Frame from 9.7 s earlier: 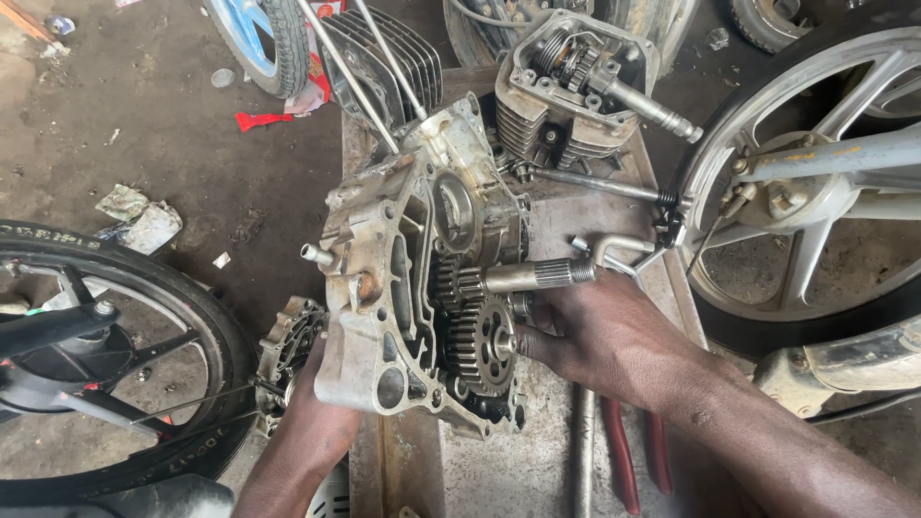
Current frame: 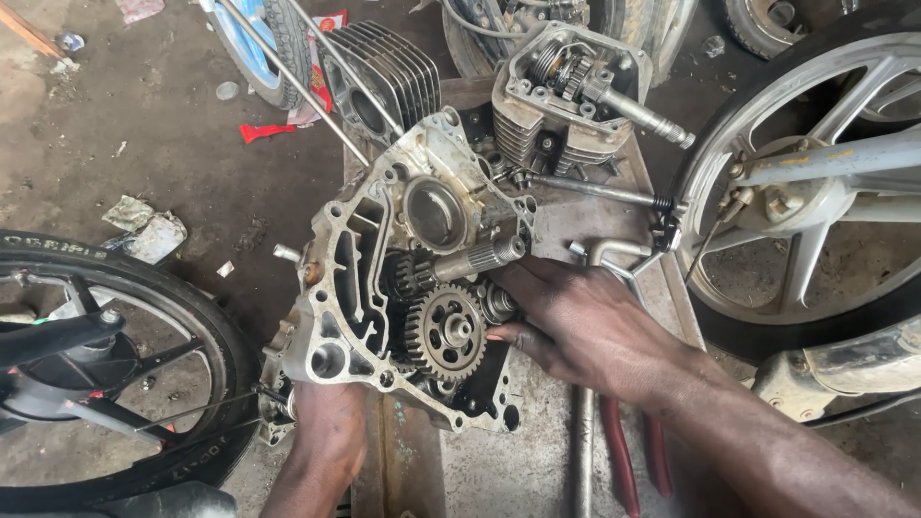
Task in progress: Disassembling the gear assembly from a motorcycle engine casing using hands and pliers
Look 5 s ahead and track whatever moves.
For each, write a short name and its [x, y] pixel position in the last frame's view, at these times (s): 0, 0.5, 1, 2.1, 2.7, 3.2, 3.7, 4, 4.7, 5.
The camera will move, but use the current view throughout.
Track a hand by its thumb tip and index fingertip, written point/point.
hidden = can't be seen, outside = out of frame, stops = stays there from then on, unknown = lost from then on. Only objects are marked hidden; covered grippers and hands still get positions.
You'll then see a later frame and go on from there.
silver engine casing with gears: hidden hidden [413, 277] [415, 280] [411, 280] [394, 289] [405, 289] stops
red-handled pliers: [630, 426] [630, 426] [630, 426] [630, 426] [630, 426] [630, 426] [630, 426] [630, 426] [630, 426] [620, 389]
right hand: [493, 330]/[503, 290] [487, 329]/[511, 296] [490, 326]/[513, 296] [541, 317]/[535, 312] [516, 284]/[504, 272] [459, 316]/[458, 280] [482, 299]/[454, 293] [543, 255]/[515, 252] [609, 323]/[615, 322] [600, 335]/[592, 264]

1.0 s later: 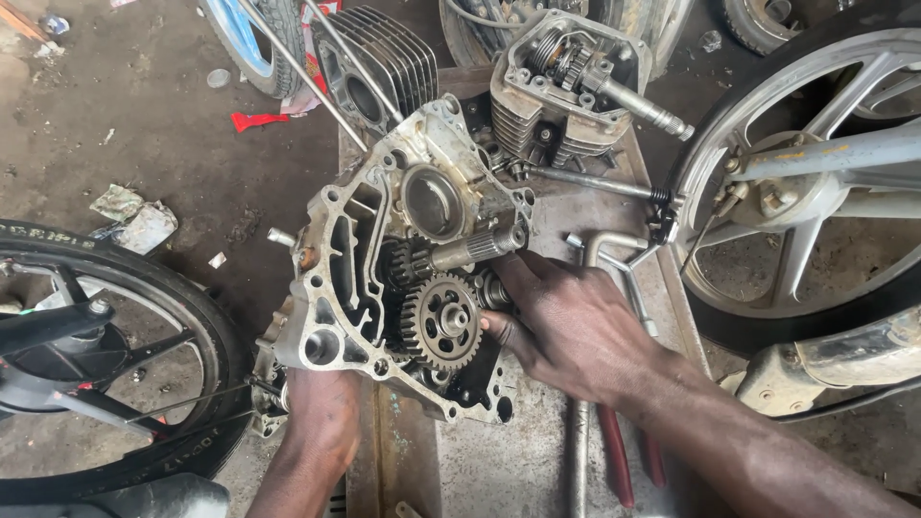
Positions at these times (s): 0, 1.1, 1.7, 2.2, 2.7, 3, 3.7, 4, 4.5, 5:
silver engine casing with gears: [407, 270] [410, 272] [405, 272] [388, 281] [399, 281] [395, 281] [400, 281] stops
red-handled pliers: [626, 426] [626, 426] [626, 426] [626, 426] [626, 426] [626, 426] [626, 426] [617, 382] [585, 346] hidden
left hand: [322, 498]/[325, 481] [329, 286]/[339, 282] [300, 295]/[328, 275] [251, 294]/[300, 267] [283, 295]/[331, 267] [280, 294]/[316, 276] stops
right hand: [485, 319]/[508, 290] [537, 309]/[530, 305] [511, 276]/[499, 264] [453, 308]/[452, 272] [476, 292]/[449, 285] [539, 247]/[511, 244] [604, 317]/[609, 316] [594, 329]/[587, 257] [584, 313]/[587, 320] [555, 294]/[511, 219]

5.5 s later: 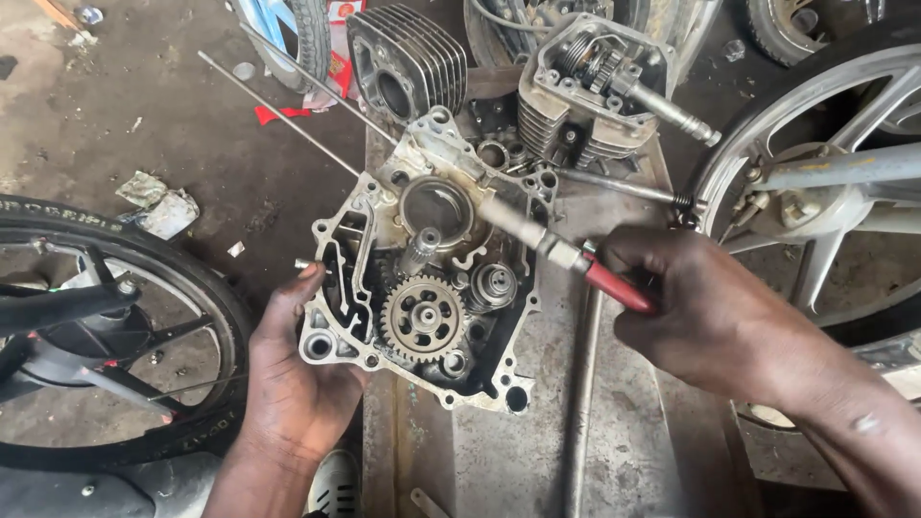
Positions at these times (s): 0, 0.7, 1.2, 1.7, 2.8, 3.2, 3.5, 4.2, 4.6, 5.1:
silver engine casing with gears: [432, 268] [424, 267] [426, 267] [425, 266] [421, 266] [412, 264] [418, 265] [422, 252] [424, 237] [423, 242]
red-handled pliers: [590, 268] [532, 260] [517, 276] [528, 277] [506, 266] [493, 260] [506, 261] [501, 249] [520, 214] [483, 237]
left hand: [317, 270]/[347, 259] [316, 266]/[334, 257] [316, 265]/[339, 255] [314, 267]/[334, 261] [312, 267]/[330, 260] [309, 271]/[329, 261] [308, 268]/[338, 259] [309, 241]/[336, 239] [301, 216]/[309, 213] [314, 225]/[324, 219]
right hand: [630, 321]/[605, 317] [645, 281]/[571, 262] [592, 291]/[551, 236] [618, 298]/[532, 236] [583, 288]/[527, 231] [531, 300]/[525, 236] [544, 298]/[581, 311] [657, 281]/[565, 232] [670, 254]/[565, 242] [578, 273]/[567, 250]

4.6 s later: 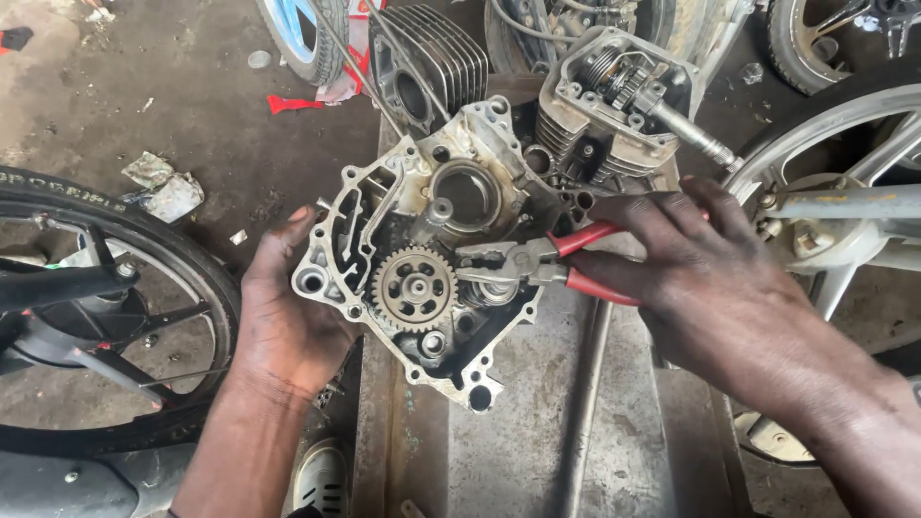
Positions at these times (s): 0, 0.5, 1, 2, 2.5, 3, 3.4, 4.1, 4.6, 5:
red-handled pliers: [561, 260] [556, 282] [560, 283] [575, 286] [528, 351] [498, 351] [481, 353] [490, 340] [572, 269] [586, 270]
left hand: [312, 219]/[320, 217] [324, 229]/[335, 224] [333, 245]/[341, 233] [329, 247]/[334, 240] [331, 248]/[337, 241] [332, 246]/[339, 241] [328, 249]/[340, 244] [333, 250]/[340, 243] [327, 253]/[335, 247] [327, 253]/[330, 246]
right hand: [684, 287]/[578, 266] [590, 298]/[580, 274] [587, 314]/[536, 243] [613, 321]/[610, 320] [587, 413]/[528, 394] [557, 435]/[479, 397] [528, 400]/[463, 439] [523, 349]/[467, 406] [639, 309]/[594, 283] [679, 311]/[593, 275]

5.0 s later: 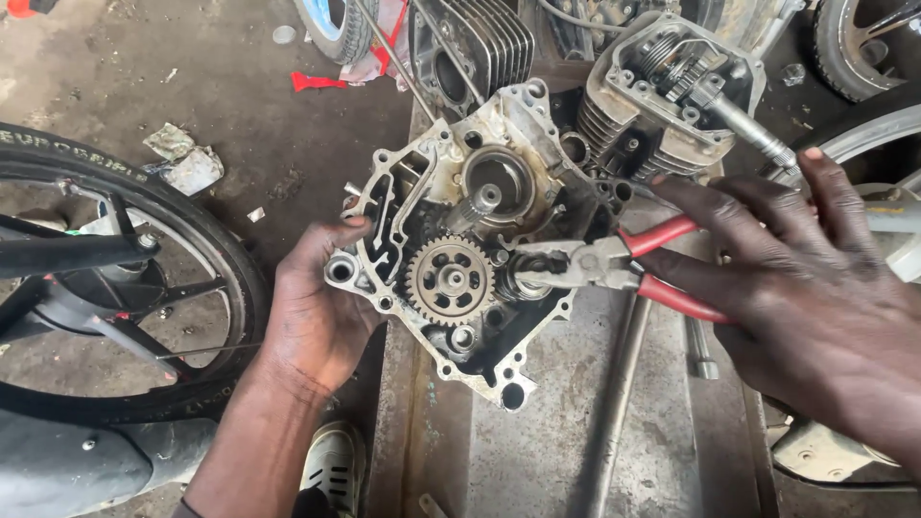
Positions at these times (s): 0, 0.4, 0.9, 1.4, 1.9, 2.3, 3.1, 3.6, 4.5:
red-handled pliers: [632, 265] [610, 258] [606, 273] [600, 280] [637, 265] [630, 271] [614, 269] [615, 289] [605, 323]
right hand: [731, 315]/[641, 271] [753, 297]/[630, 248] [651, 301]/[608, 224] [641, 316]/[592, 232] [640, 317]/[631, 300] [668, 383]/[609, 324] [723, 319]/[614, 262] [636, 336]/[585, 248] [608, 371]/[588, 264]

